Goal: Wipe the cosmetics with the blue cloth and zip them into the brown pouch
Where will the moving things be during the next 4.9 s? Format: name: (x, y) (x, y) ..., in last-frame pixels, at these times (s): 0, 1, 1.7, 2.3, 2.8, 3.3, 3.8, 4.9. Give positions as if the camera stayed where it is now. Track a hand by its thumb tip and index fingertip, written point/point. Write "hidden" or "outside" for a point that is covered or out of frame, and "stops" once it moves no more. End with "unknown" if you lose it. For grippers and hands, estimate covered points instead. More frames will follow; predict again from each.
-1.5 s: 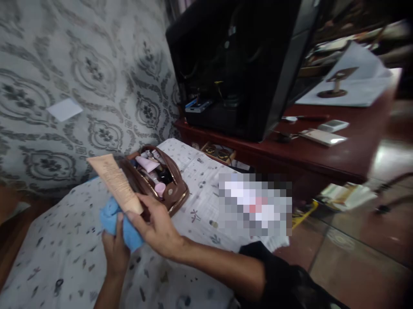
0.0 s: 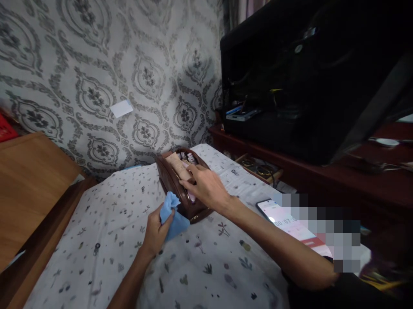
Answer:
blue cloth: (173, 215) (157, 204) (160, 179) (156, 177) (152, 179) (153, 182) (193, 189) (117, 236)
left hand: (174, 209)/(174, 213) (163, 197)/(164, 196) (165, 174)/(164, 166) (164, 174)/(163, 167) (164, 175)/(164, 168) (164, 175)/(164, 168) (167, 177)/(163, 169) (145, 224)/(141, 213)
right hand: (182, 180)/(187, 172) (188, 180)/(185, 177) (196, 163)/(196, 157) (191, 166)/(187, 160) (178, 154)/(176, 156) (181, 180)/(179, 163) (166, 184)/(178, 164) (172, 181)/(179, 166)

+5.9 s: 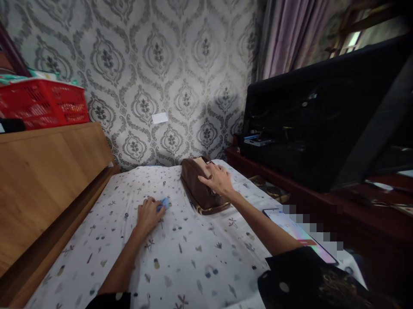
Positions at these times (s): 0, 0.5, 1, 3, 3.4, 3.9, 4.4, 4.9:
blue cloth: (163, 204) (154, 209) stops
brown leather pouch: (203, 185) (207, 185) (207, 188) (212, 184) (209, 185) (207, 184) stops
left hand: (162, 205)/(161, 206) (181, 159)/(180, 166) (193, 156)/(192, 155) (205, 154)/(207, 149) (205, 164)/(210, 156) (211, 181)/(209, 167) (215, 186)/(210, 169) (207, 181)/(203, 165)
right hand: (199, 176)/(205, 168) (195, 172)/(198, 162) (196, 173)/(199, 164) (209, 155)/(206, 150) (221, 162)/(217, 160) (221, 170)/(218, 165) (222, 172)/(215, 168) (211, 174)/(212, 165)

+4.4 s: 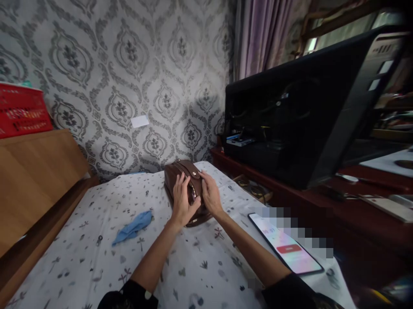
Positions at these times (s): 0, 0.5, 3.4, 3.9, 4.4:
left hand: (197, 196)/(190, 177) (188, 191)/(183, 174) (174, 157)/(173, 160) (182, 155)/(179, 155) (182, 155)/(180, 157)
right hand: (203, 179)/(197, 174) (192, 182)/(193, 171) (184, 191)/(194, 175) stops

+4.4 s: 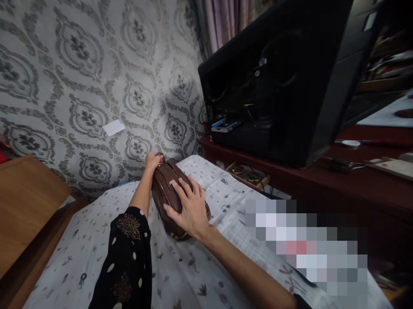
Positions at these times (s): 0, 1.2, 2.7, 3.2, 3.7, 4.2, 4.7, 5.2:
right hand: (166, 204)/(171, 182) (170, 199)/(175, 180) (170, 199)/(175, 180) (169, 200)/(175, 181) (170, 200)/(175, 180) (172, 199)/(174, 181) (174, 204)/(183, 183) (174, 207)/(179, 188)

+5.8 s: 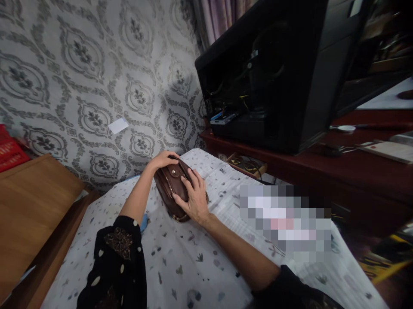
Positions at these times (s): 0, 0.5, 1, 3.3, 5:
left hand: (177, 162)/(179, 159) (166, 156)/(168, 154) (164, 151)/(166, 152) (166, 154)/(165, 157) (157, 159)/(153, 161)

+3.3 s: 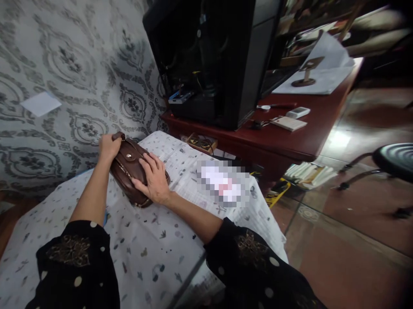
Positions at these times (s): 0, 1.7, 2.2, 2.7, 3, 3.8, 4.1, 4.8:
left hand: (120, 138)/(119, 142) (109, 146)/(104, 149) unknown
right hand: (130, 180)/(137, 161) (130, 180)/(137, 160) (134, 178)/(137, 159) (135, 177)/(137, 159) (131, 182)/(137, 161) (131, 180)/(144, 157) stops

